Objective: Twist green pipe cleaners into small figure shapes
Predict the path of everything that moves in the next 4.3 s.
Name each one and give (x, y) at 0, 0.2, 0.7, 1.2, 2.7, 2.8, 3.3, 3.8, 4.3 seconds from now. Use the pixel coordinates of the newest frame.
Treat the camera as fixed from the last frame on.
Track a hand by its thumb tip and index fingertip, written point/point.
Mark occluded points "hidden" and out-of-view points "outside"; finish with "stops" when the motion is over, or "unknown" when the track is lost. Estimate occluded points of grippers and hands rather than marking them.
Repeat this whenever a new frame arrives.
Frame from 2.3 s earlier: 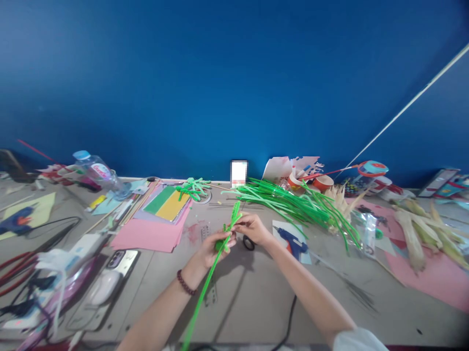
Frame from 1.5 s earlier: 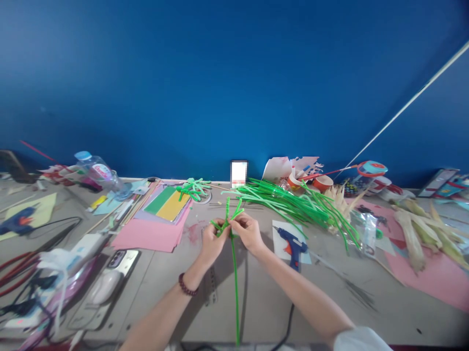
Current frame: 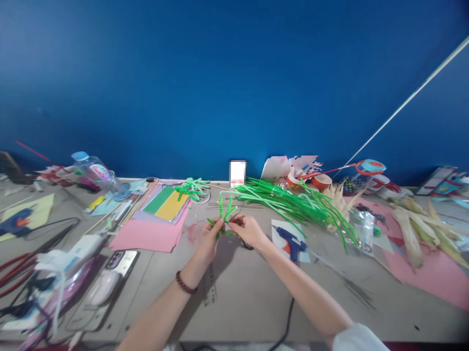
green pipe cleaner figure: (224, 222) (225, 223) (235, 230) (225, 222) (243, 216) (243, 217) (236, 212) (238, 213) (240, 209)
left hand: (224, 221)/(223, 224) (226, 222)/(224, 225) (234, 233)/(233, 234) (227, 222)/(224, 226) (246, 214)/(246, 216) (247, 216)/(245, 219) (240, 204)/(239, 211) (238, 207)/(244, 214) (242, 212)/(243, 215)
right hand: (230, 224)/(228, 227) (232, 223)/(229, 223) (242, 227)/(240, 228) (234, 227)/(232, 231) (254, 211)/(250, 212) (253, 211)/(250, 213) (262, 200)/(255, 196) (248, 212)/(244, 212) (252, 210)/(247, 208)

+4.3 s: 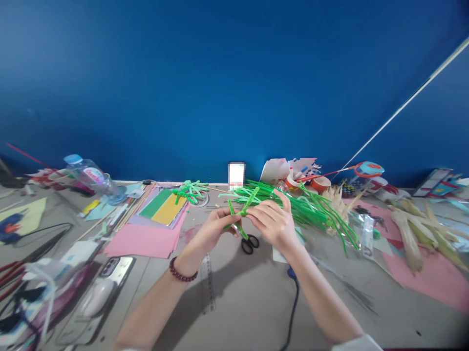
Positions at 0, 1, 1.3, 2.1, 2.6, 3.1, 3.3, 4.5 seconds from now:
green pipe cleaner figure: (240, 214) (241, 206) (242, 209) (245, 210) (246, 209) (255, 207) (258, 205) (259, 204)
left hand: (242, 217)/(242, 220) (240, 214)/(236, 204) (240, 212)/(240, 207) (245, 217)/(243, 213) (243, 216)/(244, 216) (249, 231)/(255, 222) (255, 233)/(263, 224) (238, 224)/(250, 218)
right hand: (252, 215)/(247, 213) (244, 219)/(240, 226) (249, 214)/(248, 215) (248, 211)/(249, 213) (245, 212)/(246, 215) (252, 206)/(252, 211) (255, 205)/(255, 209) (257, 204)/(258, 209)

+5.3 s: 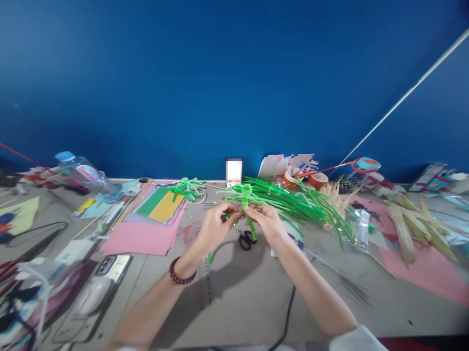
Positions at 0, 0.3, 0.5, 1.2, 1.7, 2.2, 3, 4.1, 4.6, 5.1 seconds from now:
left hand: (240, 213)/(240, 216) (237, 219)/(241, 218) (240, 225)/(244, 220) (240, 218)/(240, 216) (243, 220)/(244, 216) (241, 210)/(241, 210) (243, 213)/(241, 212) (239, 207)/(238, 210) stops
right hand: (243, 208)/(244, 215) (243, 209)/(245, 216) (246, 208)/(246, 212) (249, 206)/(247, 210) (249, 206)/(247, 210) (246, 210)/(247, 211) (246, 210)/(245, 213) (240, 211)/(239, 205) (243, 212)/(236, 208) (243, 207)/(242, 210)

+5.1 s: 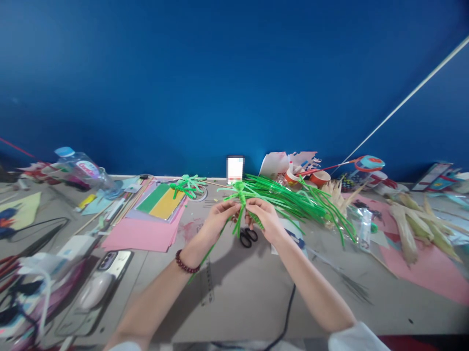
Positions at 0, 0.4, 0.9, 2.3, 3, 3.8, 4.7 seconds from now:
green pipe cleaner figure: (243, 204) (245, 203) (253, 200) (247, 200) (250, 200) (251, 207) (252, 200)
left hand: (243, 207)/(241, 210) (242, 210)/(241, 211) (243, 217)/(247, 212) (235, 209)/(238, 210) (234, 205)/(238, 204) (244, 214)/(244, 213) (229, 200)/(239, 205)
right hand: (245, 205)/(243, 207) (243, 205)/(243, 207) (254, 198)/(250, 199) (246, 204)/(251, 207) (252, 203)/(251, 205) (251, 207)/(251, 205) (249, 205)/(249, 204)

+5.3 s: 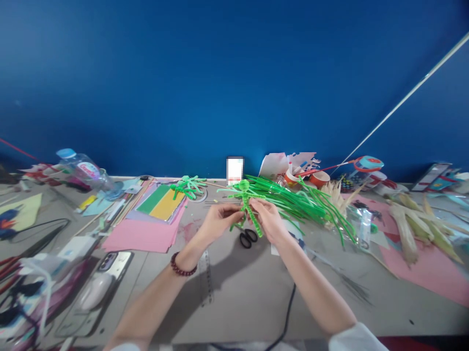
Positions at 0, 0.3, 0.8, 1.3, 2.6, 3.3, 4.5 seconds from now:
green pipe cleaner figure: (245, 204) (242, 202) (235, 203) (233, 222) (230, 220) (232, 217) (232, 224)
left hand: (244, 214)/(246, 213) (240, 207)/(242, 208) (233, 202)/(237, 206) (239, 223)/(234, 228) unknown
right hand: (249, 202)/(246, 207) (241, 209)/(241, 205) (244, 208)/(241, 209) (241, 226)/(240, 229) (233, 230)/(233, 230) (243, 222)/(240, 222) (244, 228)/(241, 229)

